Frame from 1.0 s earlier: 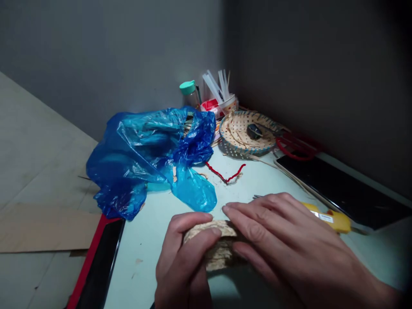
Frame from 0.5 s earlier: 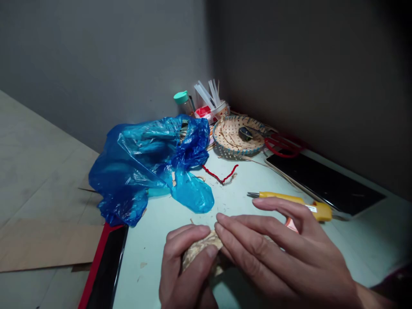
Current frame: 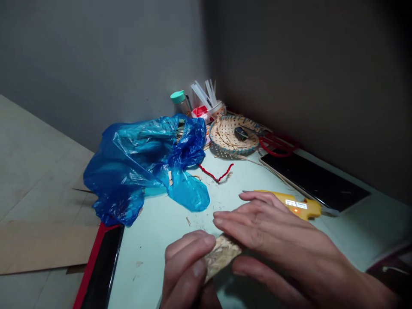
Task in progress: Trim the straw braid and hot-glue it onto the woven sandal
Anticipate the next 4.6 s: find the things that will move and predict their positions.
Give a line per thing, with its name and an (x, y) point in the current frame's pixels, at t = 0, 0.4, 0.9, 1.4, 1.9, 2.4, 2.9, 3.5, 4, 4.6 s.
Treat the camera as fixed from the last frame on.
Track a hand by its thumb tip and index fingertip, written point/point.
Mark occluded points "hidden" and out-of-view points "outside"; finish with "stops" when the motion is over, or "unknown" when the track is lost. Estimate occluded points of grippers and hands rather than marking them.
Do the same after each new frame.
woven straw sandal: (223, 252) (219, 246) (222, 238) (223, 246) (225, 248) (229, 237) (227, 239) (234, 256) (228, 259) (225, 255)
left hand: (201, 262)/(200, 259) (205, 251)/(215, 253) (208, 248)/(221, 247) (208, 245)/(220, 243) (208, 231)/(211, 226) (210, 219)/(214, 208) (207, 213)/(212, 214) (206, 220)/(201, 203) (212, 224)/(203, 210) (189, 205)/(193, 191)
right hand: (235, 252)/(219, 236) (234, 242)/(215, 222) (244, 238)/(227, 232) (247, 244)/(219, 228) (242, 231)/(222, 223) (230, 216)/(227, 220) (221, 209)/(211, 188) (245, 211)/(253, 228) (230, 231)/(239, 249) (229, 247)/(231, 243)

